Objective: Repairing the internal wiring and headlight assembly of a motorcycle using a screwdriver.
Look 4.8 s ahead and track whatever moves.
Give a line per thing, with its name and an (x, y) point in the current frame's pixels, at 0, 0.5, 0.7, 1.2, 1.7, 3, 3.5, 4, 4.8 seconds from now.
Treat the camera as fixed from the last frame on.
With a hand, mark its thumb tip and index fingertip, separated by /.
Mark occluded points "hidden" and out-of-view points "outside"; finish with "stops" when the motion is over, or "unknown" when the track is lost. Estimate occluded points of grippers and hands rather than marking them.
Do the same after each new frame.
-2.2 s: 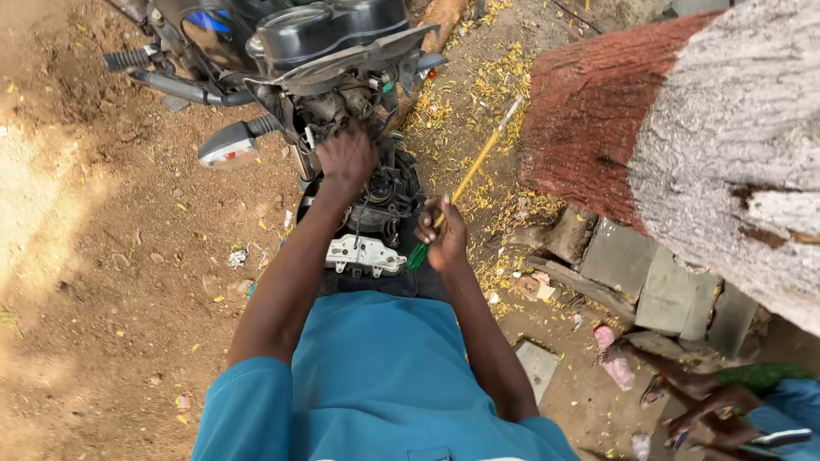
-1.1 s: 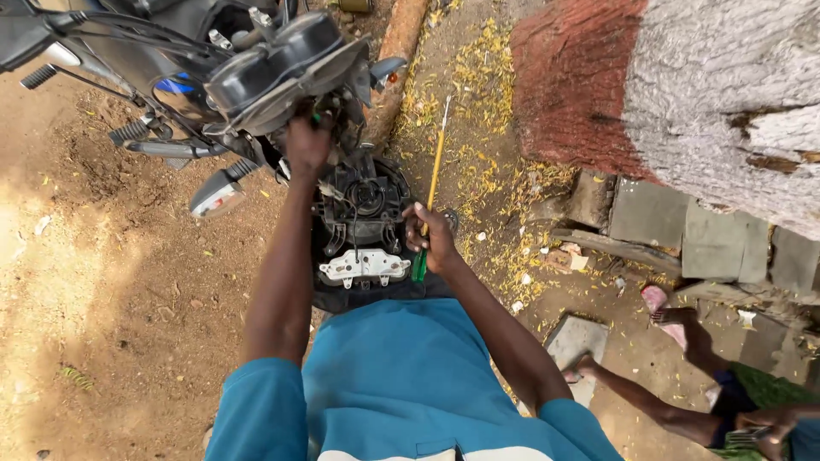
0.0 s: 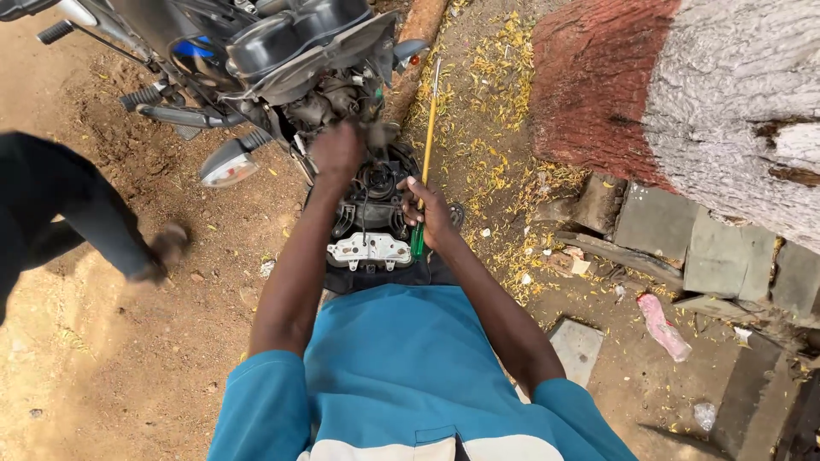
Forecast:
long yellow screwdriver with green handle: (427, 161) (449, 178) (451, 181) (436, 176) (412, 124) (359, 135) (355, 122) (355, 123) (359, 136)
left hand: (353, 133)/(352, 131) (333, 112)/(331, 120) (335, 115)/(332, 124) (343, 127)/(346, 130) (339, 133)/(343, 131) (346, 117)/(337, 90) (344, 127)/(341, 131) (345, 135)/(342, 117) (336, 138)/(333, 124)
right hand: (411, 180)/(403, 189) (434, 192)/(424, 200) (436, 195)/(426, 203) (421, 191)/(411, 199) (381, 151)/(376, 140) (373, 145)/(372, 133) (369, 134)/(355, 113) (372, 131)/(359, 110) (371, 150)/(353, 122)

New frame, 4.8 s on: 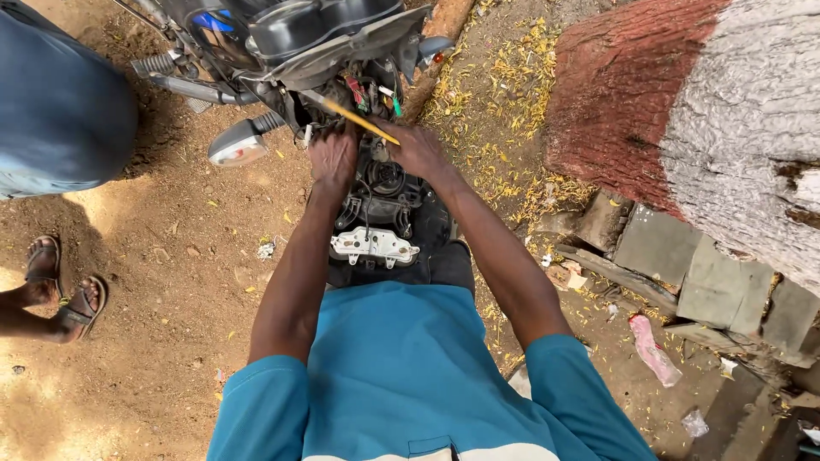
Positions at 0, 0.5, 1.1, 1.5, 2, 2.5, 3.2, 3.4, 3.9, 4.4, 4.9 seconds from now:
long yellow screwdriver with green handle: (377, 132) (370, 133) (373, 141) (375, 141) (415, 157) (485, 239) (472, 242) (487, 206) (466, 210) (460, 209) (439, 192)
wiring bundle with connectors: (350, 115) (349, 113) (353, 118) (357, 117) (339, 109) (328, 117) (323, 128) (331, 126) (348, 125) stops
left hand: (352, 131)/(350, 117) (357, 130)/(344, 133) (359, 131)/(353, 132) (357, 135)/(355, 135) (358, 125)/(346, 134) (348, 120)/(341, 139) (339, 134)/(326, 153) (347, 155)/(338, 160) (293, 227)/(283, 232) (318, 226)/(305, 231) (347, 138)/(340, 139)
right hand: (387, 147)/(372, 117) (390, 152)/(368, 119) (392, 159)/(369, 132) (389, 155)/(372, 127) (421, 171)/(410, 142) (539, 270)/(493, 206) (567, 286)/(505, 217) (500, 221)/(491, 195) (447, 229)/(460, 225) (442, 229)/(456, 222) (444, 211)/(450, 199)

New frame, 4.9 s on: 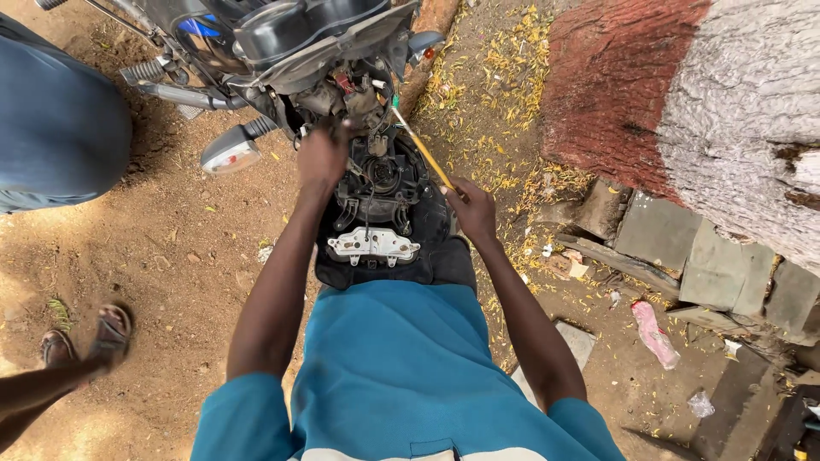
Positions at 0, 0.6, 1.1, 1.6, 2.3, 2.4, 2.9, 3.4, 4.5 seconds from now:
long yellow screwdriver with green handle: (438, 172) (426, 147) (418, 108) (407, 111) (416, 112) (418, 118) (431, 137) (432, 149) (378, 113)
wiring bundle with connectors: (343, 108) (341, 99) (336, 100) (343, 102) (344, 102) (345, 99) stops
left hand: (344, 119)/(337, 122) (355, 116)/(358, 109) (357, 128)/(357, 121) (356, 119)/(362, 110) (341, 108)/(332, 106) (338, 93)/(335, 98) (350, 77)/(346, 68) (302, 65)/(316, 56) (327, 68)/(338, 72)
right hand: (444, 190)/(449, 179) (434, 161)/(437, 153) (439, 116)/(424, 104) (424, 114)/(399, 97) (438, 117)/(413, 99) (446, 132)/(415, 107) (444, 142)/(427, 118) (436, 154)/(426, 130) (377, 105)/(373, 80)

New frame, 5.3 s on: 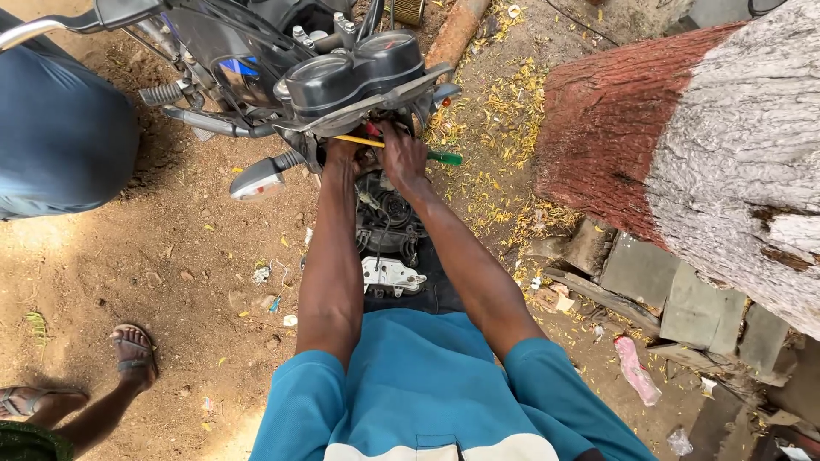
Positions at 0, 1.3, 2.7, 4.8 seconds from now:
left hand: (354, 121)/(359, 122) (351, 123)/(355, 118) (359, 128)/(360, 128) (329, 107)/(334, 95)
right hand: (384, 147)/(383, 121) (389, 140)/(382, 120) (402, 139)/(386, 119) unknown

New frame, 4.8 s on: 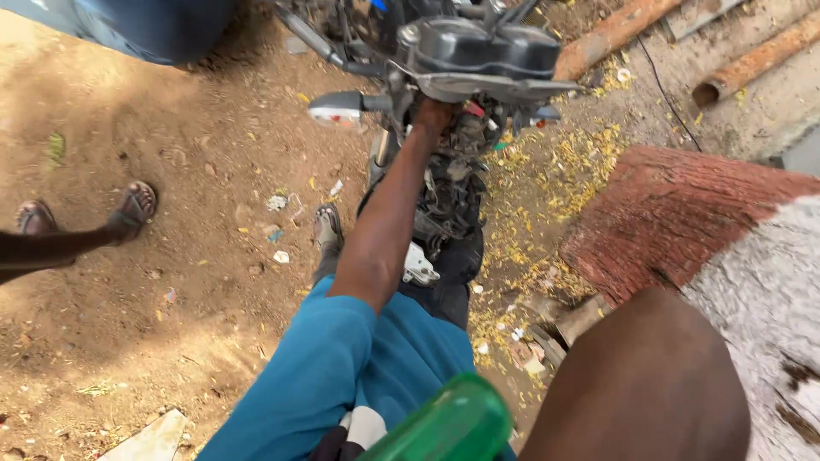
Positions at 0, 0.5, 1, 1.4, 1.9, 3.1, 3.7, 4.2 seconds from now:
long yellow screwdriver with green handle: hidden hidden hidden (504, 257) (512, 205) (501, 192) (499, 171) (510, 182)
wiring bundle with connectors: (461, 128) (466, 143) (488, 146) (478, 158) (474, 153) (470, 180) (474, 169) (484, 179)
left hand: (457, 98)/(466, 90) (458, 103)/(470, 95) (483, 104)/(489, 95) (457, 112)/(469, 109) (472, 116)/(473, 103) (451, 130)/(462, 119) (475, 145)/(476, 139) (482, 148)/(480, 137)

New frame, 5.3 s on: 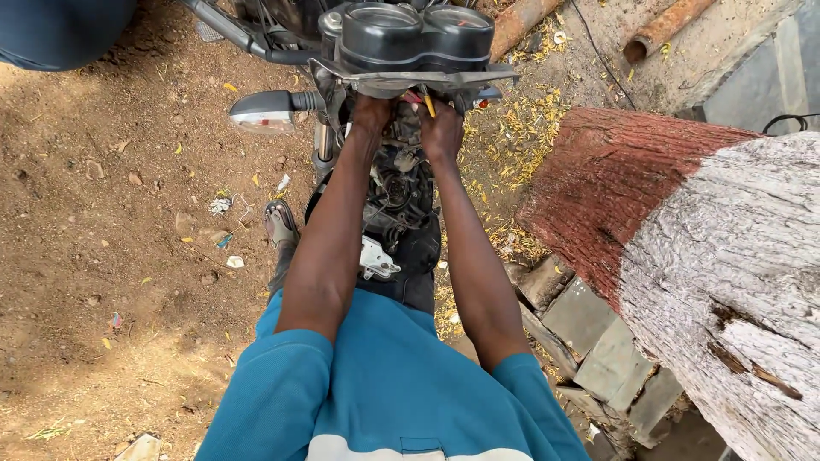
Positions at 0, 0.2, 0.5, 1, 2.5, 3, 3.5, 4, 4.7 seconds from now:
left hand: (398, 87)/(397, 82) (400, 89)/(398, 82) (403, 88)/(400, 89) (383, 80)/(396, 78) (406, 97)/(392, 90) (401, 111)/(402, 111) (391, 111)/(392, 107) (393, 109)/(387, 102) (397, 116)/(390, 104)

